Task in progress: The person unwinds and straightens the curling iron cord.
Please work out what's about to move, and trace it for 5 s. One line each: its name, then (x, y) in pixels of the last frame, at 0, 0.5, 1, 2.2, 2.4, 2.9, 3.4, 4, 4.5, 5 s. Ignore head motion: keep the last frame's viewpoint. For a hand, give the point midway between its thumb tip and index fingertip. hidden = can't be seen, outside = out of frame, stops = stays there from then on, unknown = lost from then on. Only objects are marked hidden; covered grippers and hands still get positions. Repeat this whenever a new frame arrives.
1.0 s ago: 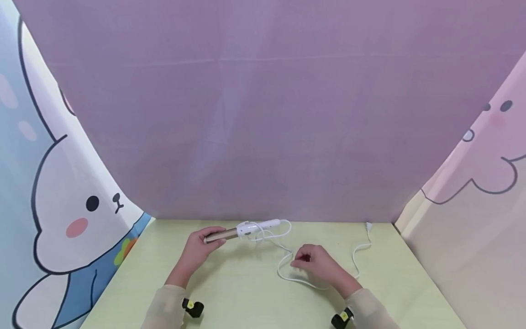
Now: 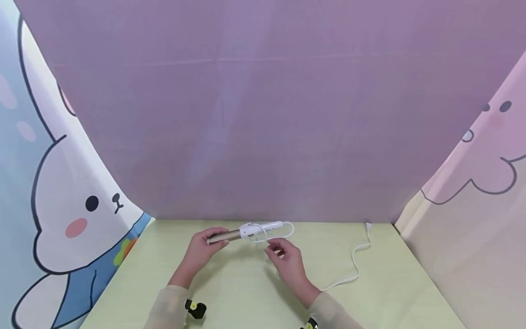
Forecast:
white and gold curling iron: (245, 232) (248, 233) (249, 235) (248, 239) (249, 240) (248, 242) (240, 233) (220, 236) (206, 240) (200, 246)
white power cord: (278, 265) (275, 262) (273, 257) (295, 235) (295, 231) (300, 223) (299, 232) (302, 235) (318, 235) (325, 239)
left hand: (226, 238) (230, 239) (230, 239) (229, 242) (230, 245) (228, 245) (221, 239) (200, 240) (187, 245) (181, 250)
right hand: (264, 247) (264, 245) (267, 245) (280, 230) (281, 229) (289, 223) (291, 234) (299, 236) (315, 237) (323, 241)

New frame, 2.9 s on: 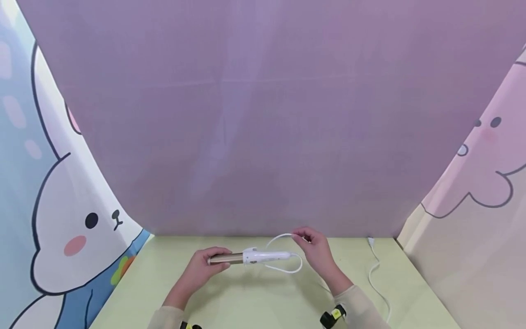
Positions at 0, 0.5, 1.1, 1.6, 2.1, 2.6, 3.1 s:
white and gold curling iron: (248, 257) (241, 248) (220, 251) (205, 255) (199, 261) (200, 266) (199, 266)
white power cord: (301, 237) (300, 246) (303, 249) (319, 249) (327, 253) (332, 254) (336, 255)
left hand: (228, 260) (221, 254) (200, 256) (186, 261) (180, 267) stops
right hand: (290, 237) (293, 248) (300, 251) (317, 252) (325, 255) (330, 256) (334, 258)

